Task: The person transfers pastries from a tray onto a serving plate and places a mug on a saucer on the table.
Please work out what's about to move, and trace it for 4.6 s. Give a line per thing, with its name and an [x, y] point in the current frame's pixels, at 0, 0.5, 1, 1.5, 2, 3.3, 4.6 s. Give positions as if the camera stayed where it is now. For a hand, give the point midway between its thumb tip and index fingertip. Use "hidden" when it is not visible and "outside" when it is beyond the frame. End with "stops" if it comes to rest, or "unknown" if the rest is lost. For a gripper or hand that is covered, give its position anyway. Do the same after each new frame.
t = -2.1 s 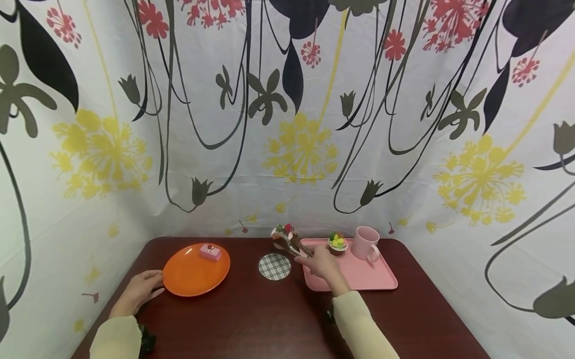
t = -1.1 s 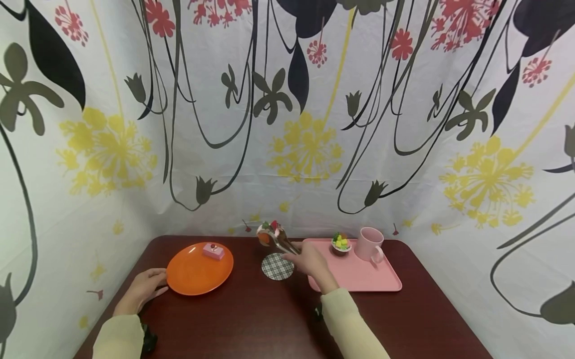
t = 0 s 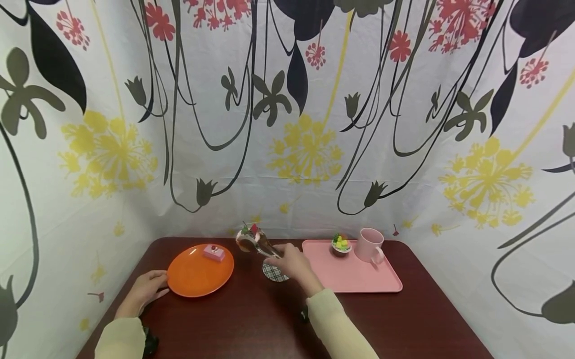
metal serving tongs: [261, 248] [254, 246] [247, 246] [236, 248] [224, 254] [204, 266] [199, 269]
white cream cupcake with berries: [249, 236] [242, 235] [235, 235] [224, 239] [212, 243] [190, 257] [185, 262]
right hand: [271, 254] [264, 253] [257, 252] [246, 256] [236, 261] [216, 269] [212, 273]

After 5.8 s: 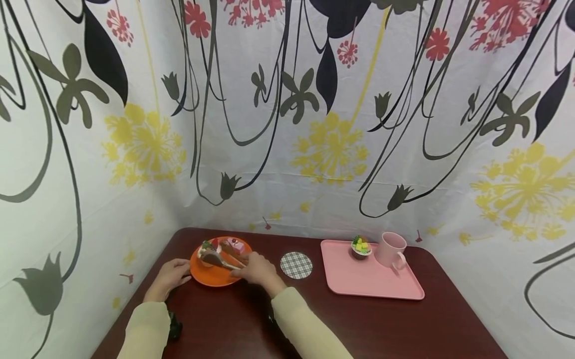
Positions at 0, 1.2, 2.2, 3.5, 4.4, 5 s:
metal serving tongs: [226, 260] [243, 260] [265, 259] [314, 258] [334, 262] [347, 266]
right hand: [239, 266] [254, 269] [274, 269] [320, 267] [341, 273] [356, 277]

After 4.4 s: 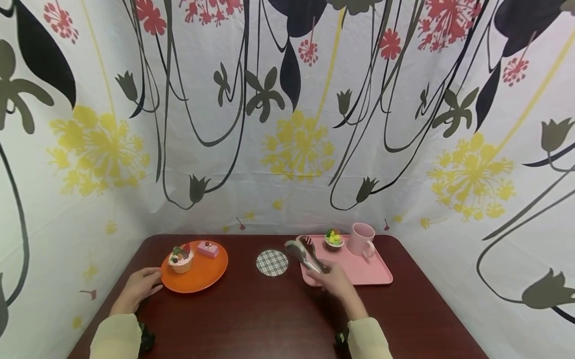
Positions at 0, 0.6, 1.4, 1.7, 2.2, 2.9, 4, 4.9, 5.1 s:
metal serving tongs: [307, 256] [320, 260] [342, 259] [345, 259] [347, 260] [346, 256] [343, 252] stops
right hand: [314, 267] [328, 269] [352, 269] [358, 270] [360, 269] [360, 265] [355, 256] [350, 259] [350, 259]

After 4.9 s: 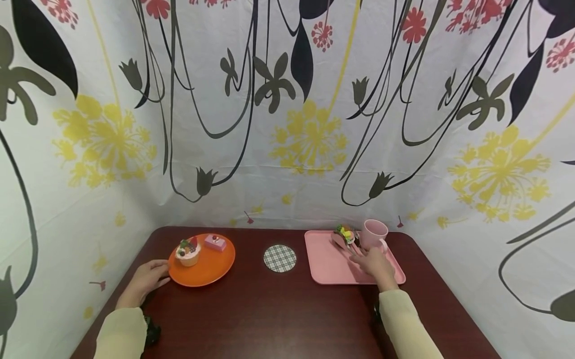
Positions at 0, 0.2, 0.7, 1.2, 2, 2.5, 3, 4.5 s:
metal serving tongs: [351, 246] [352, 246] [353, 248] [353, 247] [354, 248] [355, 249] [355, 249] [339, 241]
tart with yellow and green fruit: [345, 235] [345, 235] [346, 236] [346, 235] [348, 236] [349, 236] [348, 234] [330, 228]
right hand: [361, 258] [361, 258] [361, 258] [362, 260] [365, 257] [366, 254] [365, 255] [348, 252]

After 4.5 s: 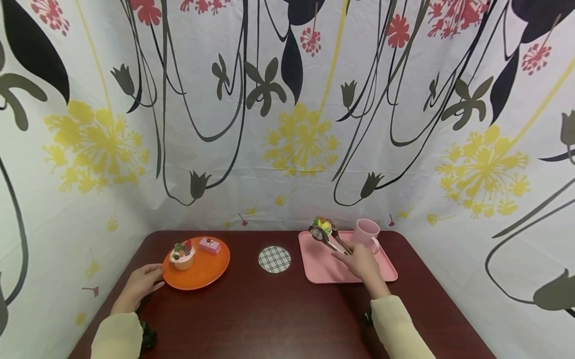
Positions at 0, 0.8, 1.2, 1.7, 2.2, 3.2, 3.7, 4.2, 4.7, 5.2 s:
metal serving tongs: [332, 240] [312, 232] [301, 232] [290, 234] [276, 238] [246, 249] [233, 257] [225, 260] [221, 261] [219, 263]
tart with yellow and green fruit: [323, 227] [304, 220] [293, 220] [281, 221] [266, 227] [234, 239] [219, 247] [212, 251] [208, 253] [207, 255]
right hand: [341, 251] [321, 242] [312, 243] [301, 243] [286, 244] [256, 255] [243, 262] [236, 264] [232, 264] [231, 266]

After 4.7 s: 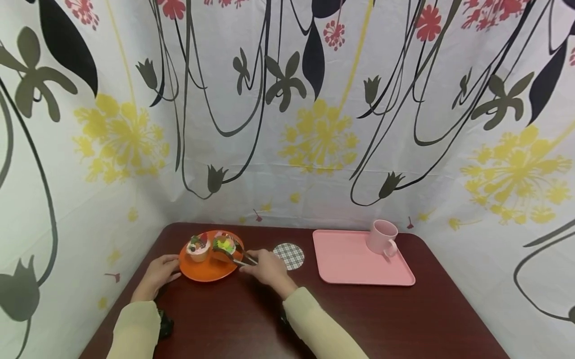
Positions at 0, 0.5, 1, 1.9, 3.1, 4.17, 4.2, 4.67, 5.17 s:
metal serving tongs: [236, 256] [234, 258] [235, 258] [245, 257] [274, 255] [307, 266] [307, 266] [321, 269] [339, 275]
right hand: [247, 260] [245, 261] [246, 262] [256, 264] [286, 263] [315, 273] [316, 273] [331, 278] [348, 284]

